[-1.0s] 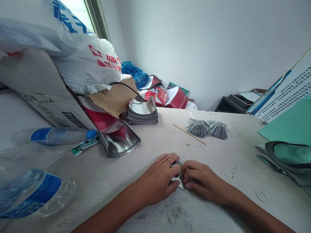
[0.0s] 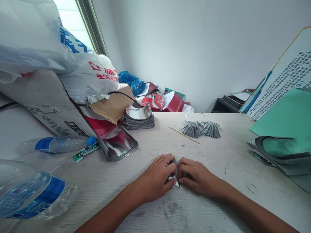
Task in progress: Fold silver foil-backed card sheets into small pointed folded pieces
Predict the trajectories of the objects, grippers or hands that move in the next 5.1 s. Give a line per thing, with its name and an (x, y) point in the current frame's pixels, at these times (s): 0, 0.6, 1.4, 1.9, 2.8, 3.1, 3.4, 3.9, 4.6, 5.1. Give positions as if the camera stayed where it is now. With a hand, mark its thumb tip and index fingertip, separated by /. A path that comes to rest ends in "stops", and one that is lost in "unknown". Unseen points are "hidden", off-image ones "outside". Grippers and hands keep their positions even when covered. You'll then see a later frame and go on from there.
left hand: (173, 181)/(174, 180) (173, 181)/(172, 180) (174, 180)/(173, 178) (173, 177)/(174, 176) (175, 177)/(173, 175) (175, 177)/(173, 175) (174, 177)/(173, 176) (175, 179)/(173, 176) (172, 178)/(174, 176) (172, 182)/(177, 174)
right hand: (180, 180)/(181, 181) (180, 180)/(182, 180) (181, 179)/(182, 177) (185, 178)/(184, 181) (180, 180)/(185, 179) (181, 181)/(186, 180) (182, 192)/(188, 184) (185, 174)/(191, 177) (185, 164)/(176, 158) (183, 165)/(176, 161)

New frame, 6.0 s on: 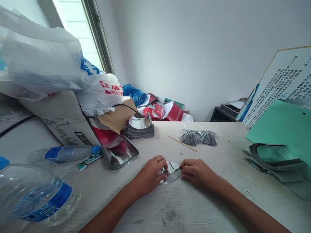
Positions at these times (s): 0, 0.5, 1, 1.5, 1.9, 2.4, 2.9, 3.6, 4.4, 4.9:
small folded silver foil card: (173, 173) (172, 171) (172, 169) (172, 167) stops
left hand: (164, 178)/(168, 173) (164, 176)/(166, 179) (165, 178)/(165, 181) (169, 177)/(166, 176) (170, 174)/(166, 177) (169, 171)/(165, 175) (165, 174)/(167, 174) (160, 173)/(166, 170) (160, 169)/(164, 174) (164, 170)/(172, 171)
right hand: (182, 176)/(183, 178) (181, 172)/(184, 175) (181, 171)/(184, 174) (181, 170)/(183, 173) (180, 174)/(181, 171) (184, 169)/(181, 170) (183, 168)/(177, 166) (182, 166)/(180, 167) (182, 168)/(182, 169) (181, 168)/(182, 169)

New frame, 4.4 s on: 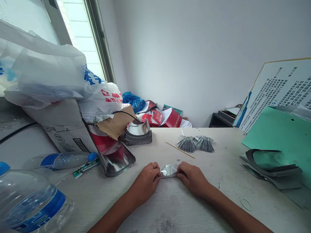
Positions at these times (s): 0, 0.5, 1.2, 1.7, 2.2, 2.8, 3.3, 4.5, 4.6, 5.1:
small folded silver foil card: (169, 172) (170, 172) (169, 177) (170, 175) (170, 176) (170, 175) (170, 176) (171, 179) (172, 179) (173, 180)
left hand: (157, 177)/(161, 182) (161, 178)/(170, 179) (162, 180)/(165, 183) (162, 179)/(167, 174) (162, 178)/(164, 180) (162, 182)/(163, 182) (161, 184)/(160, 187) (162, 188)/(163, 183) (162, 187)/(165, 179) (166, 197)/(170, 179)
right hand: (179, 175)/(179, 177) (179, 175)/(180, 177) (178, 177)/(180, 179) (178, 177)/(180, 178) (178, 177)/(181, 181) (178, 179)/(179, 181) (180, 180)/(183, 182) (182, 184)/(186, 182) (183, 186)/(187, 182) (184, 182)/(185, 180)

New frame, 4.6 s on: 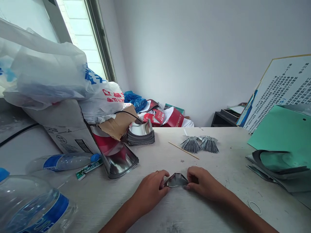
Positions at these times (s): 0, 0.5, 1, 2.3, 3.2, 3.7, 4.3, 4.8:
small folded silver foil card: (176, 181) (177, 182) (178, 173) (179, 175) (179, 189) (179, 192) stops
left hand: (167, 190)/(170, 181) (171, 200)/(174, 181) (173, 182)/(171, 183) (171, 181)/(174, 177) (170, 191)/(172, 192) (174, 192)/(174, 184) (173, 186)/(172, 185) (174, 184)/(171, 185)
right hand: (188, 188)/(192, 184) (189, 184)/(190, 182) (187, 180)/(189, 178) (187, 177)/(188, 177) (191, 188)/(187, 191) (186, 192)/(186, 187) (185, 185)/(189, 188) (184, 184)/(192, 191)

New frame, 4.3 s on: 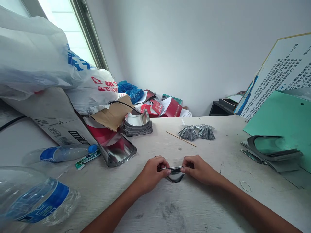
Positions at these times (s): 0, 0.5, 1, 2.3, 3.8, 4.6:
left hand: (170, 171)/(169, 171) (170, 169)/(168, 170) (168, 169)/(167, 171) (167, 166)/(159, 171) (177, 179)/(173, 184) (175, 166)/(171, 175)
right hand: (181, 170)/(185, 172) (180, 169)/(188, 175) (180, 169)/(188, 175) (182, 167)/(190, 172) (181, 164)/(189, 168) (180, 171)/(180, 171)

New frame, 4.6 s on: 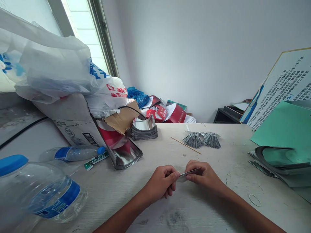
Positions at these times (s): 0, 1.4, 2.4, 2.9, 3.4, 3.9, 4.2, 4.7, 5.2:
small folded silver foil card: (185, 176) (180, 175) (179, 184) (180, 187) stops
left hand: (181, 172)/(177, 181) (179, 181)/(177, 182) (177, 185)/(177, 177) (180, 184)/(178, 179) stops
right hand: (185, 177)/(186, 177) (184, 178)/(182, 169) (183, 193)/(183, 185) (184, 183)/(184, 181) stops

